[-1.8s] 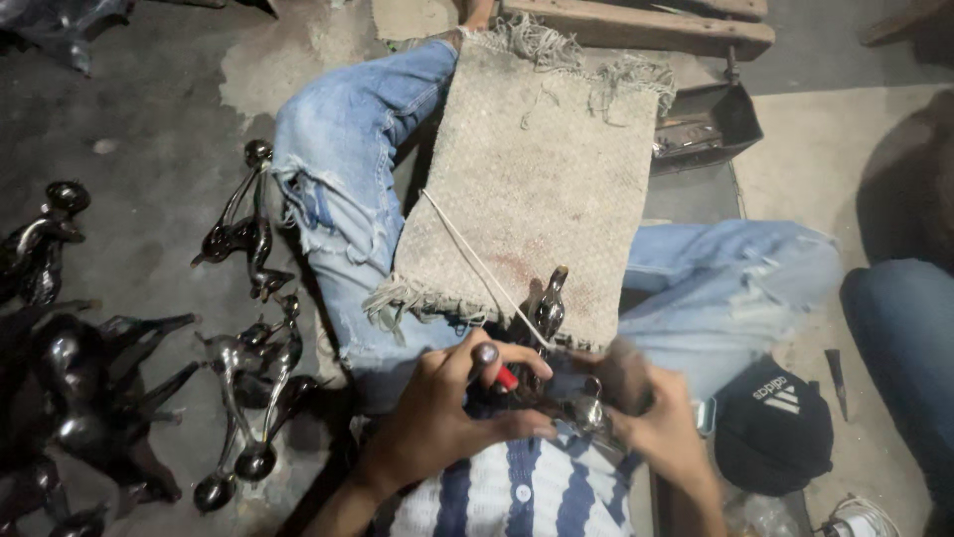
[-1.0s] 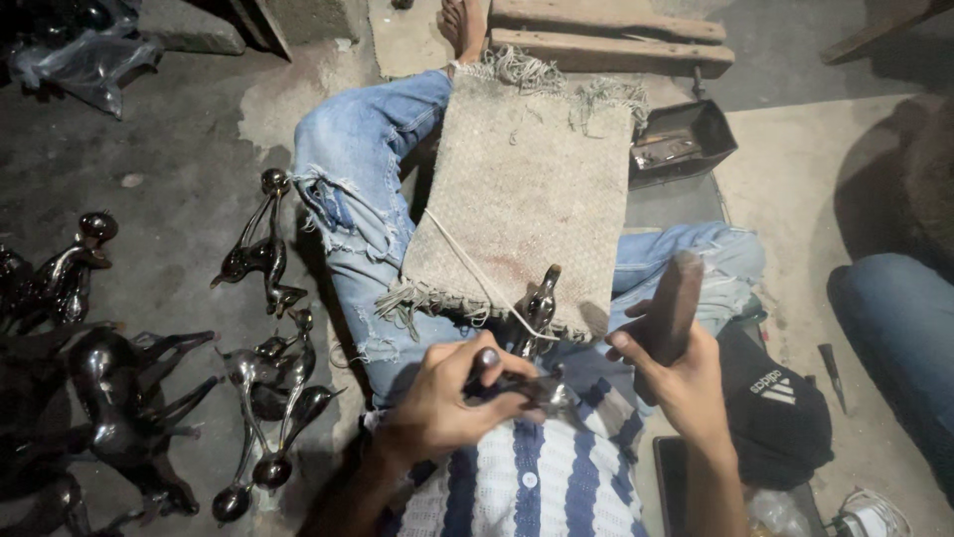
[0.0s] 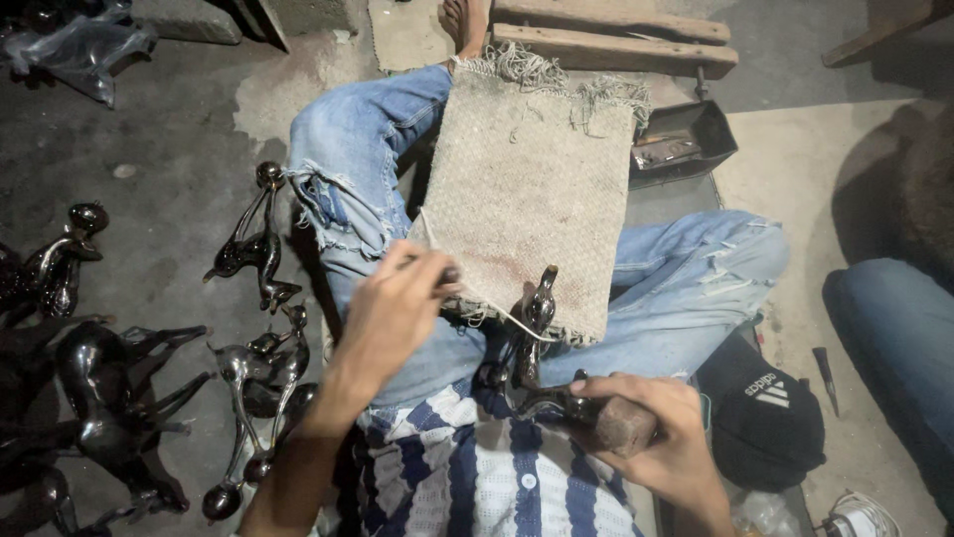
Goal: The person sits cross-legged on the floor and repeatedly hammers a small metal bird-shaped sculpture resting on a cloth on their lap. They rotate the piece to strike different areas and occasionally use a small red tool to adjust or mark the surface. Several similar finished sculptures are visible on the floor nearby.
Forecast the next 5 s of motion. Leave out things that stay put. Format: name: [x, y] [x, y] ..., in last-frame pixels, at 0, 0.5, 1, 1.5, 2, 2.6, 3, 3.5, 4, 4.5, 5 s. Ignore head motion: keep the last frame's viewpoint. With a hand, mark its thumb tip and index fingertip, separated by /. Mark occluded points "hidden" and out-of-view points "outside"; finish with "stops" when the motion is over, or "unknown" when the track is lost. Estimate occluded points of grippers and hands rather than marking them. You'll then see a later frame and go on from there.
wooden mallet stick: [620, 427] [610, 434] [596, 446] [713, 340] [725, 284] [725, 259] [752, 257] [668, 257] [670, 257] [678, 246] [757, 232]
metal chisel with red band: [447, 277] [372, 326] [389, 307] [543, 243] [579, 257] [572, 264] [574, 267] [573, 260] [574, 259] [576, 261] [567, 261]
white cord: [477, 298] [474, 319] [492, 326] [521, 345] stops
left hand: [447, 284]/[448, 269] [408, 327]/[387, 311] [430, 296]/[409, 311] [557, 274]/[564, 246] [566, 264]/[605, 236] [546, 271]/[593, 242] [544, 275]/[595, 249] [547, 265]/[594, 243] [546, 264]/[589, 243] [534, 262]/[585, 246] [559, 266]/[586, 240]
right hand: [576, 445]/[583, 388] [569, 447]/[570, 395] [588, 479]/[571, 397] [666, 333]/[692, 307] [691, 283]/[698, 264] [720, 275]/[744, 222] [708, 281]/[735, 203] [704, 281]/[698, 214] [706, 278]/[688, 205] [700, 271]/[684, 202] [735, 264]/[769, 184]

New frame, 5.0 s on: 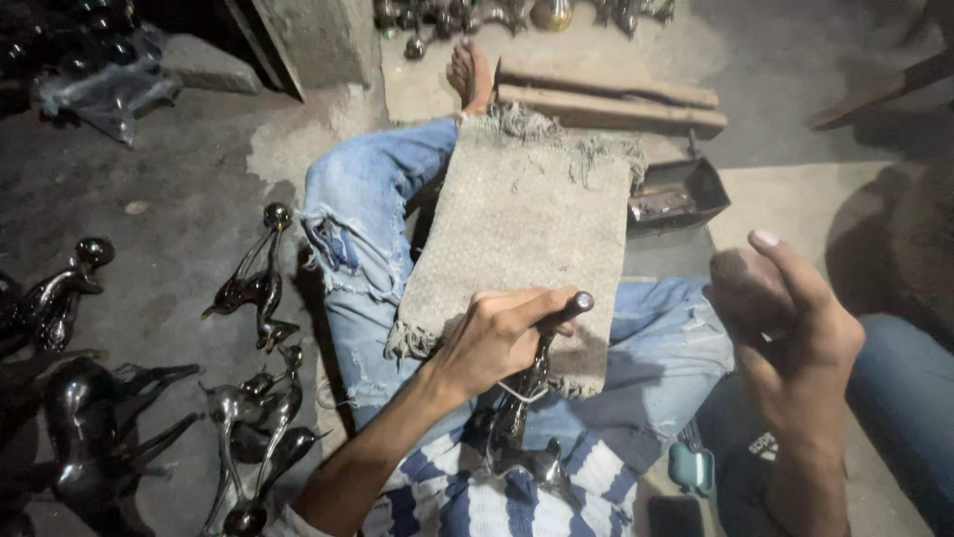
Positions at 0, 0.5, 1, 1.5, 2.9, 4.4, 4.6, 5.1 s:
wooden mallet stick: [753, 291] [800, 299] [763, 286] [739, 248] [783, 319] [695, 309] [736, 316] [786, 289]
metal chisel with red band: [566, 312] [567, 318] [577, 316] [582, 290] [579, 324] [580, 323] [581, 326] [581, 316]
left hand: [558, 317]/[585, 293] [550, 316]/[581, 301] [545, 317]/[585, 294] [550, 308]/[586, 277] [560, 323]/[599, 310] [547, 323]/[592, 309] [560, 337]/[586, 311] [555, 326]/[589, 301]
right hand: [732, 321]/[762, 246] [724, 289]/[732, 257] [709, 303]/[708, 243] [714, 287]/[691, 247] [744, 342]/[759, 301] [708, 336]/[704, 285] [711, 331]/[709, 283] [736, 302]/[759, 240]

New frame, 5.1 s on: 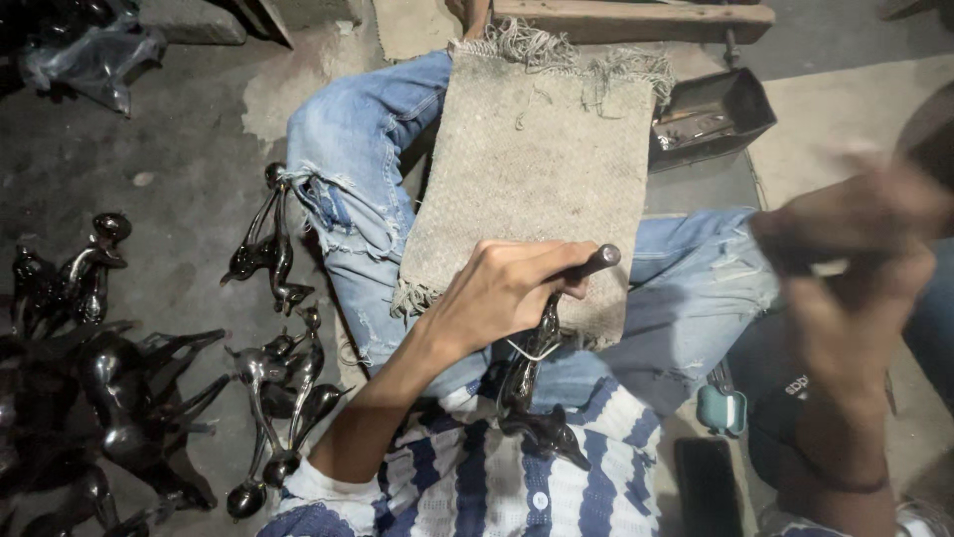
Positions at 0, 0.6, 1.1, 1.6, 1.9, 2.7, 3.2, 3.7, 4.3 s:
wooden mallet stick: [835, 221] [831, 209] [721, 251] [858, 217] [680, 241] [693, 282] [706, 243] [694, 247] [878, 154]
metal chisel with red band: [589, 265] [590, 262] [573, 263] [576, 258] [573, 254] [568, 294] [566, 293] [561, 287] [555, 271]
left hand: [561, 277]/[597, 248] [567, 282]/[594, 244] [555, 272]/[586, 245] [562, 276]/[579, 245] [550, 268]/[576, 238] [545, 298]/[575, 270] [556, 297]/[570, 273] [570, 287]/[572, 260] [547, 278]/[570, 245]
right hand: [771, 241]/[802, 163] [754, 229]/[770, 182] [726, 293]/[728, 226] [797, 242]/[820, 192] [709, 276]/[690, 204] [739, 220]/[704, 191] [746, 227]/[699, 181] [765, 227]/[704, 181] [760, 235]/[755, 163]

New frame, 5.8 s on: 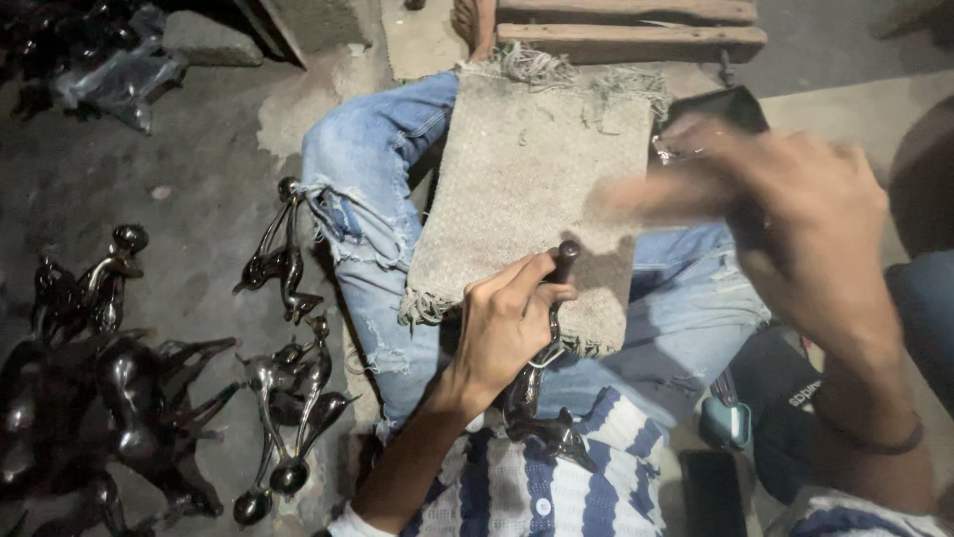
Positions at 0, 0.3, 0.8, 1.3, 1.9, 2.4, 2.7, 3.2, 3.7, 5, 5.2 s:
dark metal animal sculpture with ball: [523, 394] [523, 394] [523, 394] [523, 394] [529, 387] [569, 348] [580, 344] [589, 354] [636, 142] [535, 212] [537, 214]
wooden mallet stick: [678, 194] [701, 181] [654, 210] [700, 285] [632, 337] [562, 391] stops
metal chisel with red band: [563, 264] [563, 264] [567, 260] [439, 295] [487, 318] [489, 335] [452, 325] [377, 253] [437, 356] [419, 338] [390, 298]
white cord: [543, 362] [543, 362] [543, 362] [543, 362] [543, 362] [533, 322] [513, 324] [440, 299] [479, 389] [467, 366] [460, 325]
left hand: [551, 284]/[564, 260] [548, 287]/[561, 261] [560, 281]/[562, 257] [467, 315]/[455, 297] [486, 343]/[492, 305] [487, 364]/[506, 322] [447, 356]/[458, 317] [374, 274]/[377, 241] [420, 382]/[441, 352] [436, 364]/[438, 344] [398, 325]/[402, 302]
right hand: [719, 220]/[672, 155] [731, 225]/[679, 166] [706, 233]/[671, 161] [683, 307]/[729, 274] [575, 468]/[570, 404] [669, 333]/[652, 279] [669, 277]/[646, 242] [682, 259]/[647, 238] [645, 63]/[615, 19] [544, 258]/[530, 176] [546, 254]/[534, 184]

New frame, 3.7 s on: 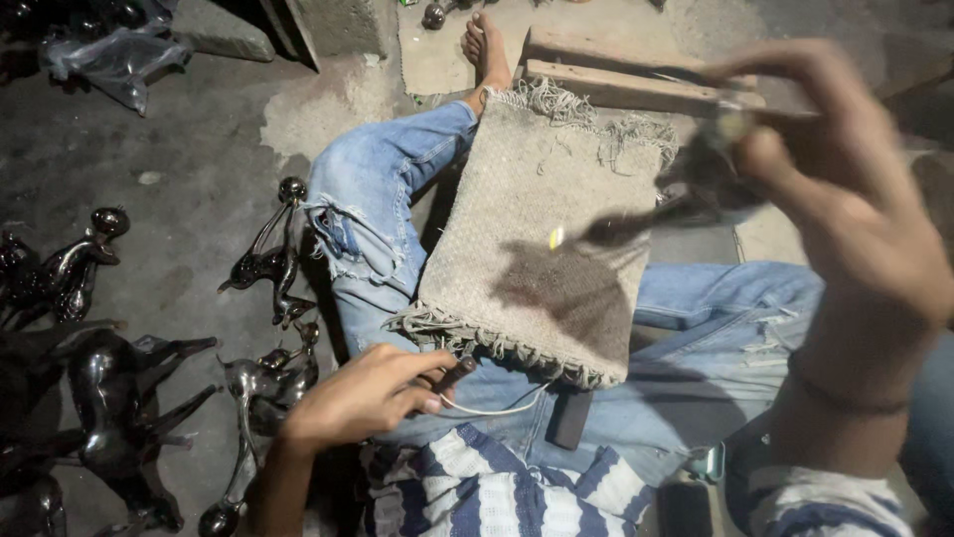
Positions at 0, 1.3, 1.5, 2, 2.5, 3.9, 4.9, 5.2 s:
dark metal animal sculpture with ball: [693, 194] [556, 242] [558, 244] [541, 291] [546, 297] stops
metal chisel with red band: [452, 376] [442, 357] [407, 313] [456, 402] [422, 333] [436, 254] [429, 314] [428, 321]
white cord: [492, 412] [491, 389] [476, 347] [503, 418] [506, 372] [533, 246] stops
left hand: [433, 401]/[455, 372] [457, 384]/[461, 364] [414, 341]/[417, 317] [445, 416]/[462, 412] [416, 354]/[433, 335] [458, 272]/[463, 260] [459, 330]/[448, 312] [454, 336]/[445, 319]
right hand: [737, 131]/[703, 86] [567, 288]/[558, 208] [569, 284]/[565, 216] [539, 331]/[526, 278] [568, 394]/[579, 380] [709, 335]/[721, 313] [705, 364]/[704, 355] [699, 382]/[725, 365]

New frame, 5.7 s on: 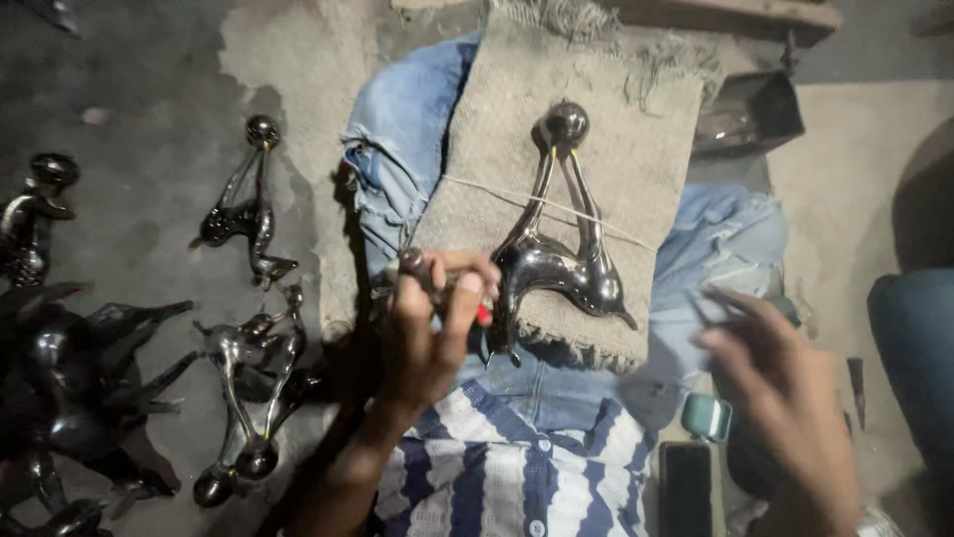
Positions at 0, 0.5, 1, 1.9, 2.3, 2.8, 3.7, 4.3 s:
dark metal animal sculpture with ball: [555, 273] [551, 273] [544, 273] [540, 279] [542, 275] [539, 280] [529, 273] [530, 274]
metal chisel with red band: [440, 283] [483, 255] [485, 252] [483, 244] [489, 246] [491, 247] [482, 242] [432, 266]
dark metal divider compass: [723, 313] [643, 311] [575, 255] [534, 236] [533, 231] [527, 237] [529, 232] [518, 224]
left hand: [473, 282]/[469, 278] [542, 289]/[492, 228] [540, 268]/[482, 233] [539, 270]/[468, 230] [535, 266]/[491, 244] [537, 267]/[487, 242] [531, 269]/[479, 228] [465, 254]/[460, 249]
right hand: [707, 338]/[716, 290] [602, 334]/[600, 272] [587, 280]/[568, 224] [554, 240]/[586, 232] [542, 256]/[563, 234] [539, 258]/[562, 242] [547, 253]/[574, 231] [535, 258]/[529, 222]

